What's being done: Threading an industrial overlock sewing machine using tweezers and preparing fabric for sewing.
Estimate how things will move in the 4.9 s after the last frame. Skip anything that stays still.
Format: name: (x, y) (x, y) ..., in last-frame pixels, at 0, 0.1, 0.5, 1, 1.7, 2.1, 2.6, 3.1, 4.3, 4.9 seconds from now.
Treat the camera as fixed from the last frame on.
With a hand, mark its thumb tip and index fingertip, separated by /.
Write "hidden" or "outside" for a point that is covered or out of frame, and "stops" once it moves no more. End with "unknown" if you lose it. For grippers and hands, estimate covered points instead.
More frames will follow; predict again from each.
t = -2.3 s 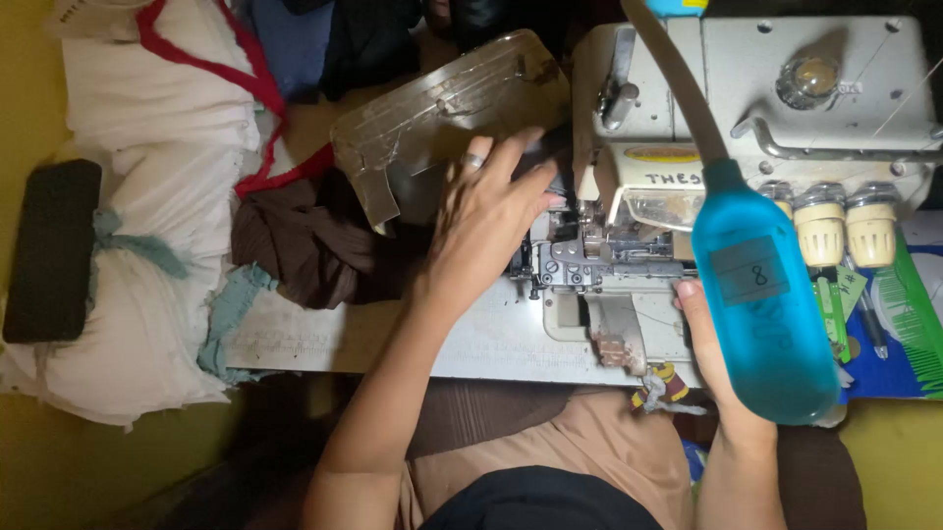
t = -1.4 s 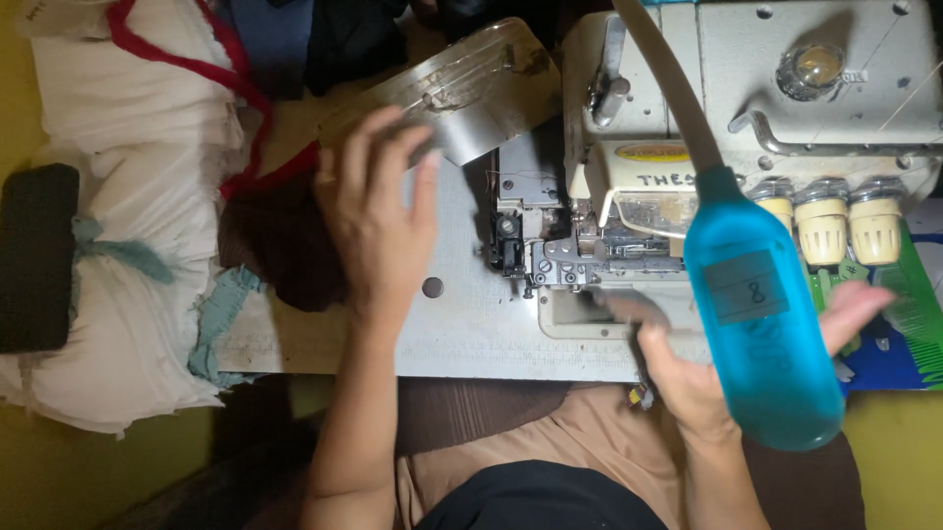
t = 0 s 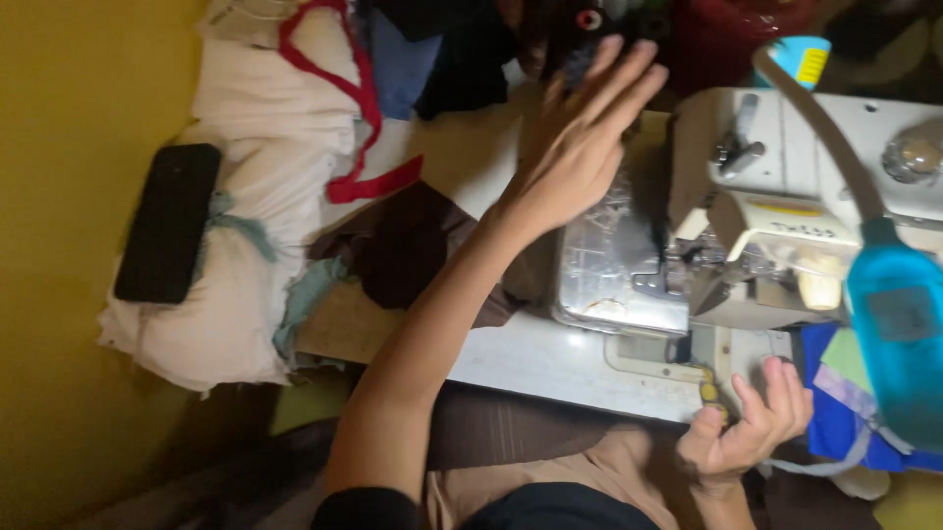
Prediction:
brown ribbed fabric piece: (405, 250) (405, 250) (405, 250) (405, 250) (472, 299) (501, 315) (500, 319) (491, 325) (583, 352) (570, 322)
left hand: (609, 127)/(660, 71) (632, 135)/(661, 138) (661, 110)/(732, 72) (659, 128)/(668, 83) (543, 336)/(520, 287) (470, 302)/(460, 250) (462, 279)/(467, 268) (457, 270)/(470, 271) (637, 338)/(653, 309) (680, 341)/(697, 288)
right hand: (713, 413)/(738, 382) (717, 403)/(730, 378) (699, 381)/(701, 367) (682, 381)/(683, 358) (557, 422)/(554, 394) (532, 404)/(534, 367) (545, 360)/(570, 370) (584, 348)/(560, 334) (618, 423)/(595, 410) (653, 418)/(625, 428)

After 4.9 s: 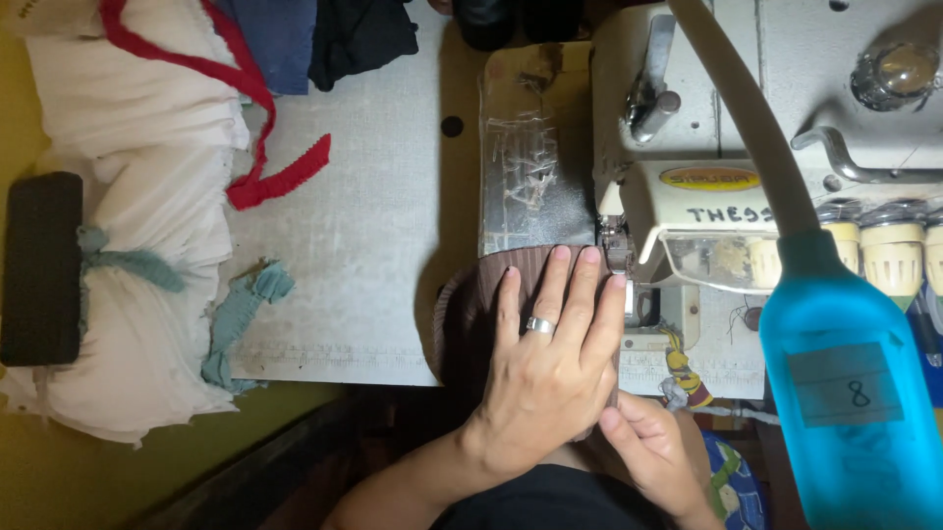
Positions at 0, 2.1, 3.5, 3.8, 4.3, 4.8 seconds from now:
brown ribbed fabric piece: (508, 317) (535, 282) (565, 306) (554, 325) (573, 317) (596, 310)
blue gooseneck lamp: (852, 395) (378, 225) stops
left hand: (609, 345)/(621, 280) (312, 264)/(90, 333) (562, 141)/(527, 135) (487, 202)/(502, 204) (549, 313)/(535, 318) (581, 246)/(570, 251)
right hand: (606, 412)/(581, 423) (618, 336)/(617, 377) (609, 338)/(621, 348) (612, 336)/(616, 335) (804, 320)/(780, 318) (889, 330)/(907, 313)

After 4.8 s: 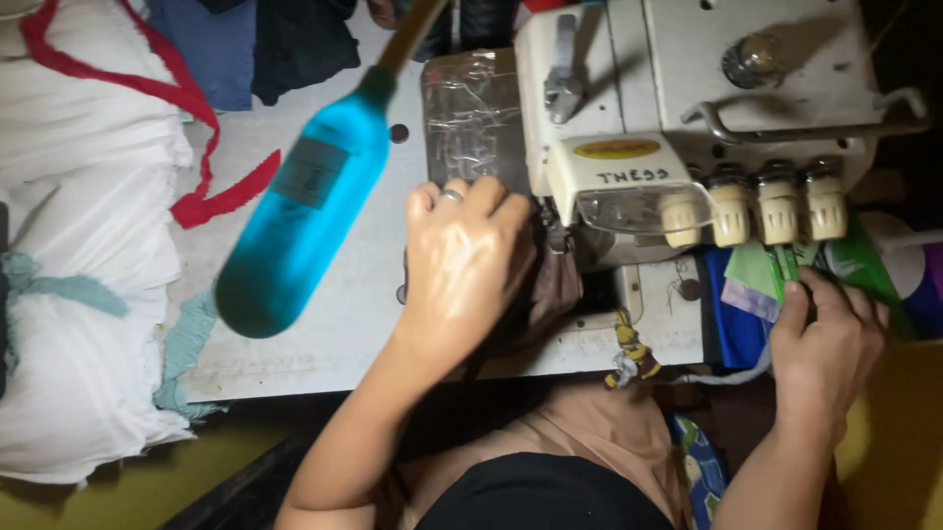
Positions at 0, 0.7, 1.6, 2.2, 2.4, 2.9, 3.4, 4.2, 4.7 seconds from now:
brown ribbed fabric piece: (542, 287) (478, 263) (473, 274) (475, 266) (489, 242) (479, 210) (480, 251) (481, 258) (473, 248)
green thread snips: (785, 269) (830, 335) (456, 325) (760, 274) (776, 283) stops
left hand: (521, 226)/(512, 231) (333, 179)/(328, 169) (323, 315)/(330, 315) (606, 350)/(598, 318) (520, 292)/(511, 265) (501, 291)/(515, 276) (486, 389)/(493, 366) (537, 425)/(548, 409) (549, 342)/(554, 302)
right hand: (796, 287)/(808, 270) (830, 335)/(830, 326) (433, 335)/(445, 312) (724, 283)/(762, 261) (558, 315)/(594, 298) (549, 340)/(553, 313) (538, 366)/(528, 361) (563, 400)/(543, 372) (548, 419)/(554, 389)

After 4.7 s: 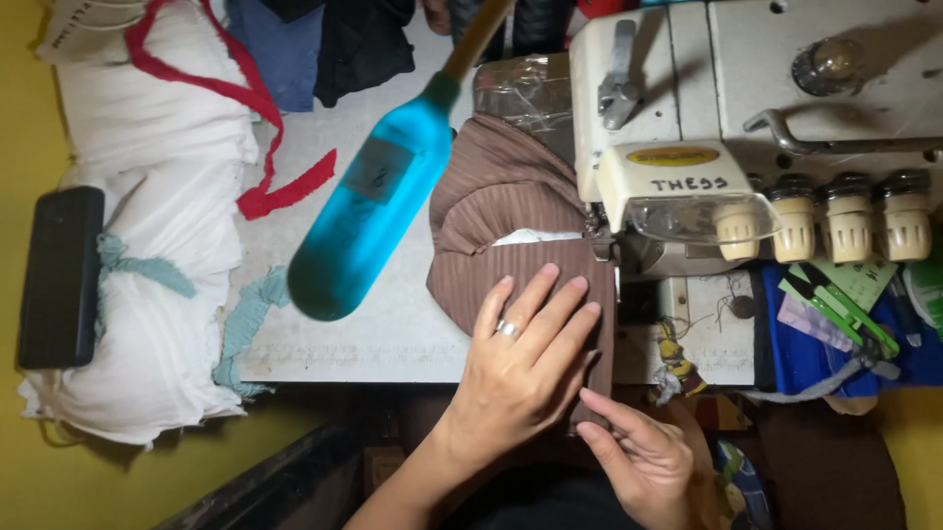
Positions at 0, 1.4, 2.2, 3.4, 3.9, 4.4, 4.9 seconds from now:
brown ribbed fabric piece: (516, 250) (452, 141) (513, 193) (516, 253) (477, 245) (535, 176) (379, 210)
green thread snips: (840, 306) (840, 306) (840, 306) (564, 309) (716, 363) (733, 384) (623, 397)
grey fabric cord: (810, 392) (810, 392) hidden hidden (676, 443) (688, 454) hidden
left hand: (588, 349)/(595, 309) (557, 220)/(502, 138) (456, 188)/(457, 146) (483, 288)/(472, 247) (322, 203)/(298, 170) (550, 221)/(522, 162) (528, 213)/(451, 158)
right hand: (582, 428)/(589, 398) (582, 339)/(585, 289) (729, 351)/(702, 356) (549, 310)/(570, 278) (686, 367)/(710, 323) (694, 398)/(717, 347) (602, 412)/(610, 358)

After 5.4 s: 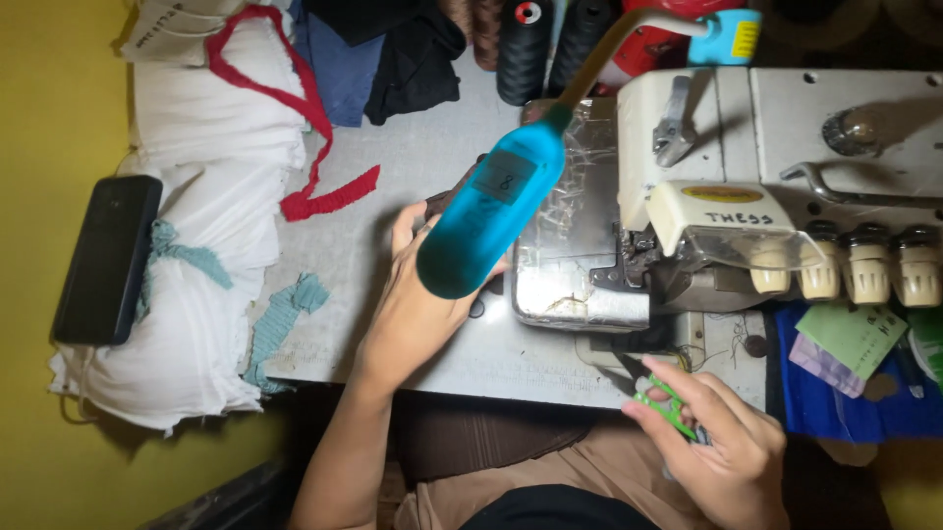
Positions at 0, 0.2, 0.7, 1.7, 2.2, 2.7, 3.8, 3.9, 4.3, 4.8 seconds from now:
brown ribbed fabric piece: (449, 213) (436, 219) (486, 261) stops
green thread snips: (659, 395) (593, 352) (662, 424) (857, 352) stops
metal presser foot arm: (634, 253) (634, 253) (634, 253) (634, 253) (634, 253) (634, 253) (634, 253) (634, 253) (586, 162) (586, 143)
grey fabric cord: hidden hidden (666, 482) (822, 444) stops
left hand: (499, 260)/(483, 269) (474, 282)/(469, 280) (385, 256)/(384, 216) (600, 294)/(601, 236) (593, 244)/(573, 176) (594, 196)/(547, 124) (671, 312)/(599, 182) (674, 305)/(601, 174) (561, 276)/(576, 196) (640, 257)/(616, 256)
right hand: (624, 399)/(643, 365) (572, 352)/(592, 323) (643, 443)/(640, 393) unknown

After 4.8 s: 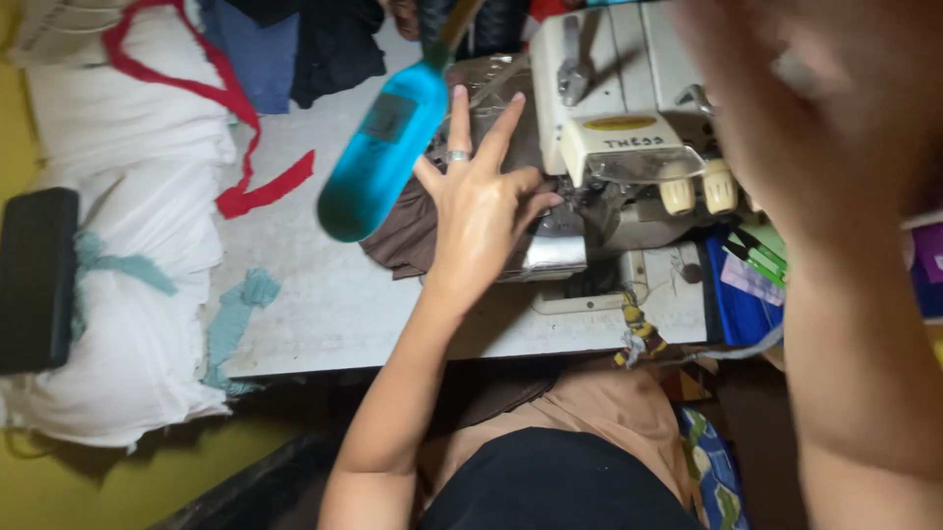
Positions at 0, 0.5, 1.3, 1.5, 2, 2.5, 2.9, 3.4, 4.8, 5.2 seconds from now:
long metal tweezers: hidden hidden hidden hidden (737, 300) outside (887, 286) (800, 329) (504, 344) (545, 347)
left hand: (559, 192)/(537, 194) (387, 176)/(393, 204) (543, 187)/(527, 194) (540, 187)/(524, 195) (556, 196)/(524, 150) (519, 183)/(510, 186) (482, 191)/(478, 203) (446, 198)/(441, 214) (545, 208)/(531, 184) (490, 199)/(486, 217)

